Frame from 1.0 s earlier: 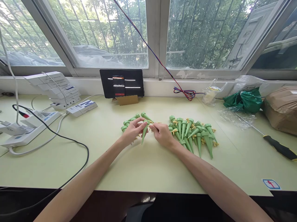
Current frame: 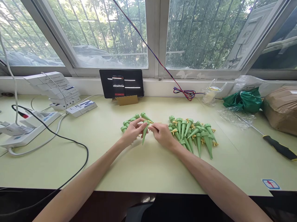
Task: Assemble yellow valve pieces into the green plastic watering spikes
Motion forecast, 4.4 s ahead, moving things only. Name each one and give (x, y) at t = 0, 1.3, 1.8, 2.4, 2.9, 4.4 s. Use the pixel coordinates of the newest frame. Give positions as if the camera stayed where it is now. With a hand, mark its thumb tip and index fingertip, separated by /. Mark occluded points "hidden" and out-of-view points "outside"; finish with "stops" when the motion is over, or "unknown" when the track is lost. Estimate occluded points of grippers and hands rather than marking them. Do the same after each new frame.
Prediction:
left hand: (148, 123)/(148, 126) (148, 123)/(148, 125) (149, 123)/(148, 131) (151, 129)/(147, 132) (150, 127)/(147, 132) (148, 123)/(147, 129)

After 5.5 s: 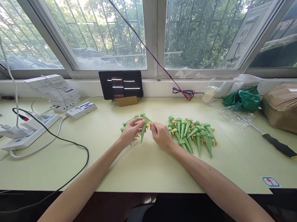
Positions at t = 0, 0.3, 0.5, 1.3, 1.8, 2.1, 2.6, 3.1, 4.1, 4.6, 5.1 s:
green plastic watering spike: (143, 131) (144, 131) (144, 131) (146, 138) (147, 140) stops
yellow valve body: (148, 125) (149, 124) (149, 124) (149, 133) (151, 135) stops
left hand: (145, 121)/(146, 120) (148, 125)/(148, 122) (149, 125)/(147, 123) (149, 129)/(146, 132) (149, 132)/(145, 135) (149, 133)/(147, 134) (144, 123)/(143, 127) (143, 124)/(143, 127) (144, 124)/(143, 127) (144, 124)/(143, 127) (146, 126)/(144, 130)
right hand: (151, 124)/(152, 132) (151, 124)/(152, 131) (151, 124)/(153, 131) (152, 125)/(153, 129) (155, 130)/(152, 129) (153, 129)/(152, 129) (154, 126)/(154, 127) stops

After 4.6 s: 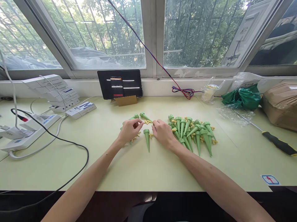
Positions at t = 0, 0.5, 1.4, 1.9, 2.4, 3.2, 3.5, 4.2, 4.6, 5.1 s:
green plastic watering spike: (147, 139) (147, 139) (148, 140) (143, 135) (138, 124) (133, 121) stops
yellow valve body: (151, 135) (151, 135) (151, 136) (148, 130) (142, 120) (137, 116) stops
left hand: (143, 123)/(143, 126) (145, 125)/(144, 129) (149, 131)/(147, 133) (146, 126)/(145, 126) (139, 116)/(139, 116) (134, 112)/(134, 114) (134, 113)/(133, 114) (135, 113)/(134, 115) stops
right hand: (154, 126)/(153, 127) (153, 126)/(154, 128) (153, 126)/(153, 128) (153, 125)/(152, 126) (151, 126)/(150, 128) (134, 142)/(135, 135) (134, 141)/(134, 134) (135, 139)/(137, 135) (141, 134)/(141, 136) (147, 135)/(142, 135)

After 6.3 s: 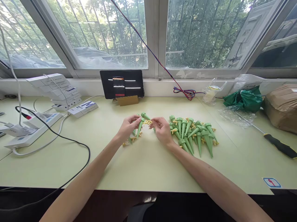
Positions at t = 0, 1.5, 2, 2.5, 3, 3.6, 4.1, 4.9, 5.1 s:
right hand: (152, 120)/(151, 121) (151, 122)/(151, 123) (149, 123)/(151, 123) (149, 124)/(150, 123) (148, 124)/(150, 124) (148, 124)/(149, 125) (149, 123)/(149, 126) stops

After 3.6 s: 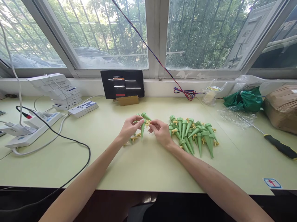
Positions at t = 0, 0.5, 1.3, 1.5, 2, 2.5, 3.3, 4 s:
right hand: (149, 124)/(149, 125) (149, 123)/(149, 126) (148, 124)/(149, 127) (148, 124)/(149, 128) (148, 126)/(149, 126) (149, 123)/(150, 131) stops

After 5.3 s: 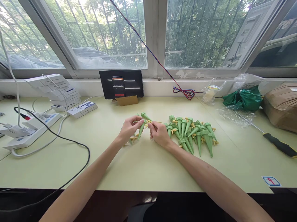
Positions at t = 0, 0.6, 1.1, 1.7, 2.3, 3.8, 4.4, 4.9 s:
left hand: (145, 120)/(144, 122) (148, 124)/(147, 121) (148, 125)/(148, 121) (148, 124)/(147, 121) (148, 125)/(148, 121) stops

